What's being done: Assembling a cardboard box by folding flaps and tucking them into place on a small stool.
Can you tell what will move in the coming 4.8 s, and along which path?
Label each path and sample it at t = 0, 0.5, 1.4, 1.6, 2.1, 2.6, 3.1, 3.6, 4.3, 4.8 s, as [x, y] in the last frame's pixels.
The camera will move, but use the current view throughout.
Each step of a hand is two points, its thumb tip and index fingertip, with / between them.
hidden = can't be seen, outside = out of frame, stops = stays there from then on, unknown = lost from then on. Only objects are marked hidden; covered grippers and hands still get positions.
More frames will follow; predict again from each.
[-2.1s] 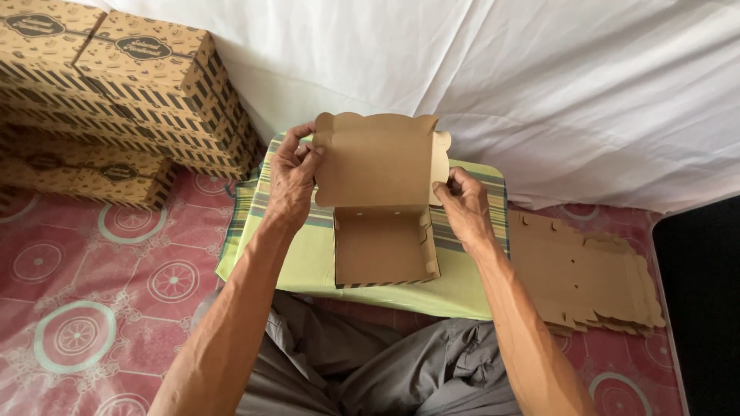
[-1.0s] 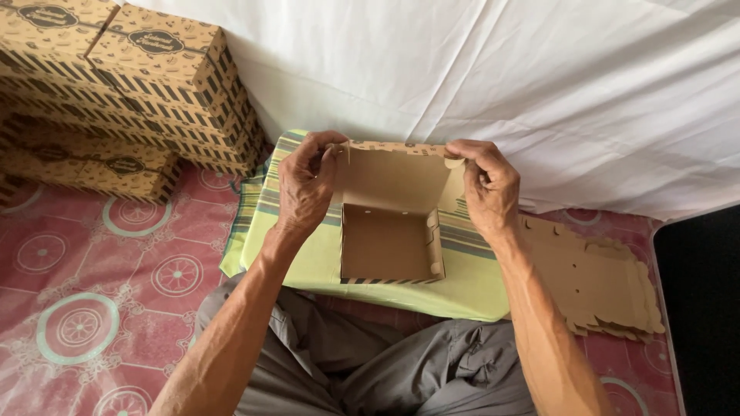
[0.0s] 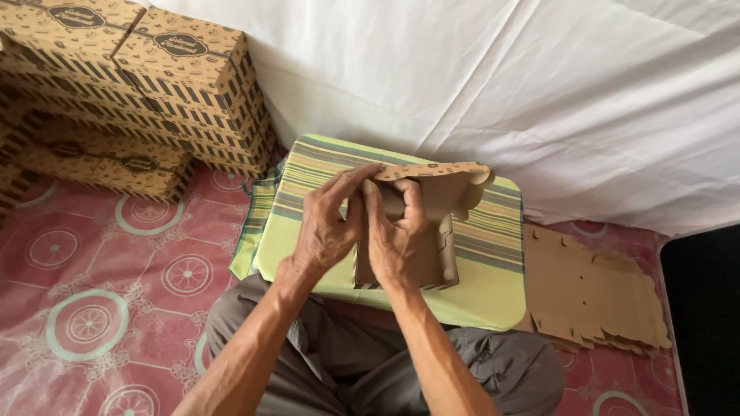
printed brown cardboard box: [419, 222] [439, 208] [439, 209] [439, 209] [439, 212] [440, 212] [439, 212] [423, 212] [397, 203] [386, 204]
left hand: [357, 189]/[383, 167] [378, 217]/[364, 194] [390, 208]/[389, 208] [387, 207]/[387, 206] [393, 209]/[393, 211] [383, 212]/[392, 205] [396, 214]/[391, 206] [376, 204]/[376, 206] [361, 139]/[342, 120] [452, 192]/[452, 190]
right hand: [364, 186]/[377, 186] [398, 201]/[399, 198] [406, 208]/[404, 208] [403, 210]/[403, 209] [410, 212]/[409, 210] [412, 207]/[406, 211] [404, 209]/[406, 215] [492, 185]/[503, 177] [467, 192]/[472, 188] [463, 206]/[467, 196]

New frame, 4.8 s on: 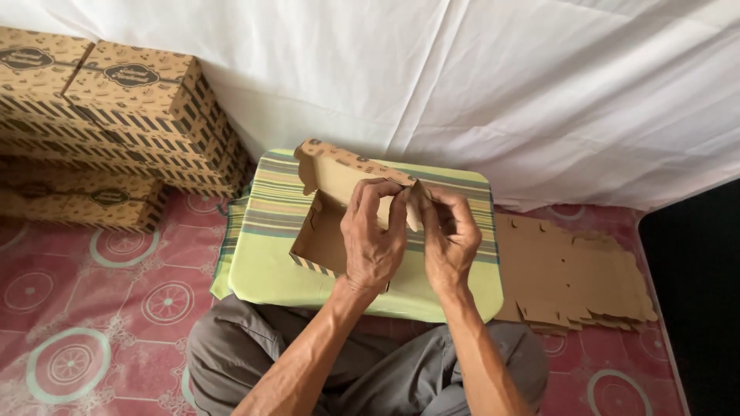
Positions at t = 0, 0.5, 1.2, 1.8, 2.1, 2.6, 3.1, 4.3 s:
printed brown cardboard box: [345, 210] [348, 209] [347, 213] [351, 212] [348, 213] [372, 217] [377, 209] [378, 219]
left hand: [405, 192]/[403, 190] [408, 201]/[407, 205] [405, 206]/[407, 210] [409, 198]/[405, 203] [402, 196]/[403, 203] [348, 210]/[348, 205] [325, 167]/[323, 179] [326, 187]/[348, 150]
right hand: [424, 204]/[426, 193] [428, 200]/[427, 199] [423, 201]/[424, 202] [426, 212]/[428, 200] [419, 224]/[417, 194] [436, 198]/[441, 173] [446, 173]/[439, 157] [447, 194]/[436, 168]

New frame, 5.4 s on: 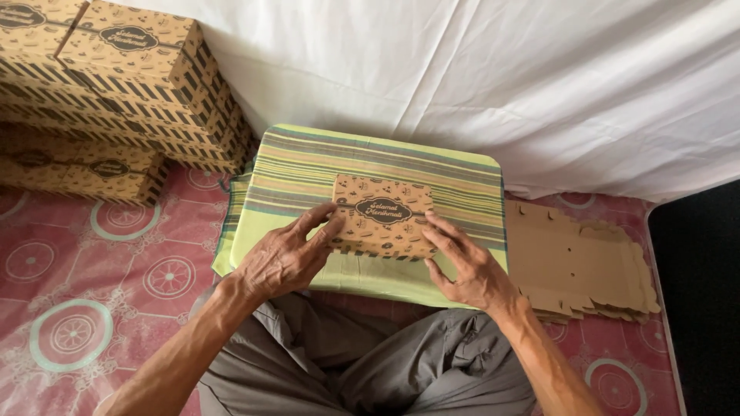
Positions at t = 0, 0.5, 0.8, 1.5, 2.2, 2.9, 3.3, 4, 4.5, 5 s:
printed brown cardboard box: [383, 216] [379, 214] [376, 213] [373, 213] [374, 210] [371, 211] [369, 207] [377, 212] stops
left hand: [319, 243]/[343, 213] [337, 248]/[341, 221] [392, 249]/[406, 230] [303, 235]/[302, 235] [329, 188]/[332, 207] [325, 229]/[316, 247] [371, 248]/[377, 204] [382, 243]/[390, 208] [380, 247]/[390, 214] [394, 248]/[412, 231]
right hand: [428, 257]/[420, 227] [410, 259]/[410, 229] [397, 250]/[401, 212] [380, 237]/[394, 191] [358, 219]/[375, 175] [359, 218]/[375, 173] [385, 204]/[390, 169] [427, 240]/[426, 244] [411, 256]/[406, 248] [416, 253]/[409, 239]

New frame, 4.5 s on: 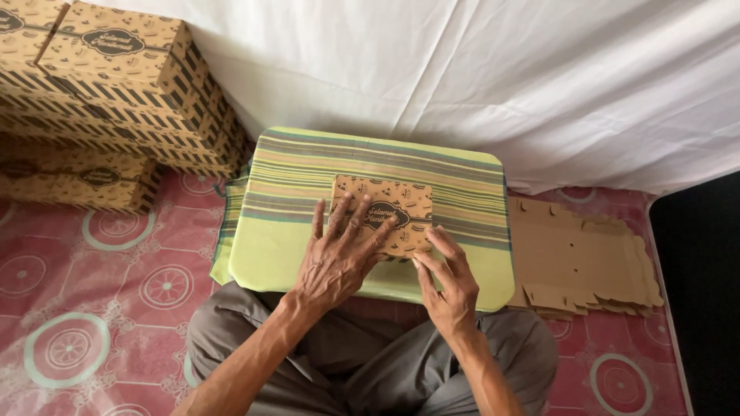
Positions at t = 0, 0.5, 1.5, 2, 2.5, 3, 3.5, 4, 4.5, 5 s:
printed brown cardboard box: [382, 217] [379, 214] [383, 216] [303, 220] [185, 225] [180, 203] [178, 198] [175, 189] [182, 192] [182, 192]
left hand: [384, 254]/[395, 218] [400, 254]/[418, 235] [341, 268]/[315, 231] [259, 271]/[239, 247] [139, 260]/[128, 257] [149, 216]/[126, 230] [196, 240]/[197, 204] [198, 223]/[196, 190] [257, 193]/[234, 171] [312, 224]/[298, 191]
right hand: [418, 262]/[412, 254] [423, 259]/[415, 244] [413, 275]/[423, 249] [334, 293]/[338, 257] [247, 300]/[242, 261] [298, 265]/[303, 231] [300, 263]/[303, 230] [302, 263]/[305, 230] [402, 252]/[401, 233] [523, 290]/[526, 279]

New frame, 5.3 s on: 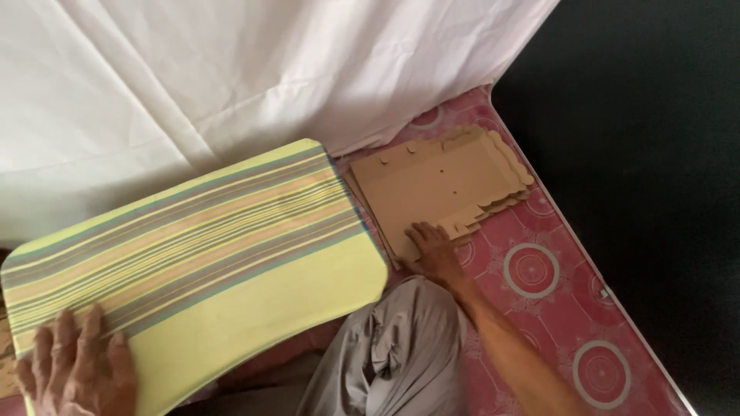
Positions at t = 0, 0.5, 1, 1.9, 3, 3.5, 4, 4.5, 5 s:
flat die-cut cardboard box blank: [439, 188] [450, 188] [453, 185] [374, 156] [209, 274] [143, 284] [49, 387] [134, 348] [115, 368]
left hand: [122, 338]/[96, 312] [123, 333]/[103, 309] [127, 333]/[106, 307] [141, 328]/[111, 299] [73, 258]/[71, 245] outside outside [79, 344]/[73, 339] [101, 351]/[66, 342]
right hand: [401, 260]/[408, 230] [408, 260]/[418, 248] [450, 237]/[449, 234] [347, 252]/[348, 243] [274, 191]/[259, 182] [275, 177]/[267, 179] [221, 290]/[206, 239] [246, 249]/[265, 247] [246, 282]/[195, 294]

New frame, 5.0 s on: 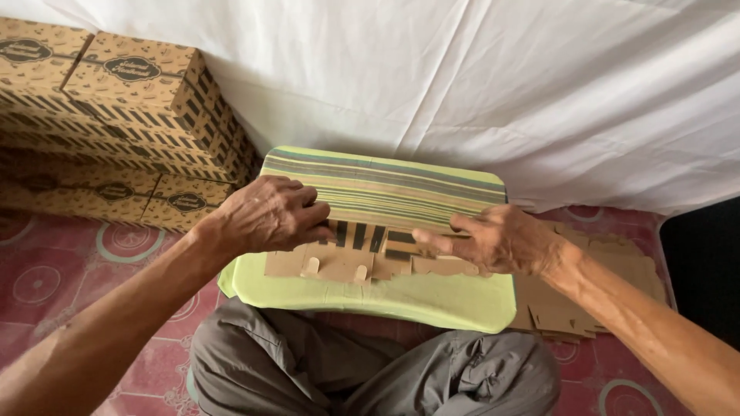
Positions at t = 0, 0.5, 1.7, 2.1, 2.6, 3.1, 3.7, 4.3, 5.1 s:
flat die-cut cardboard box blank: [375, 248] [373, 250] [382, 256] [376, 249] [373, 242] [367, 237] [368, 237] [370, 237] [360, 236]
left hand: [334, 235]/[313, 217] [326, 231]/[302, 217] [325, 280]/[340, 254] [319, 274]/[334, 250] [359, 298]/[374, 248] [366, 266]/[388, 245] [369, 288]/[386, 252] [370, 284]/[389, 251] [395, 241]/[397, 206]
right hand: [449, 247]/[417, 234] [446, 245]/[405, 237] [424, 301]/[401, 292] [445, 297]/[421, 288] [448, 287]/[427, 272] [443, 292]/[429, 268] [449, 285]/[424, 269] [437, 295]/[419, 257] [410, 237]/[407, 206]

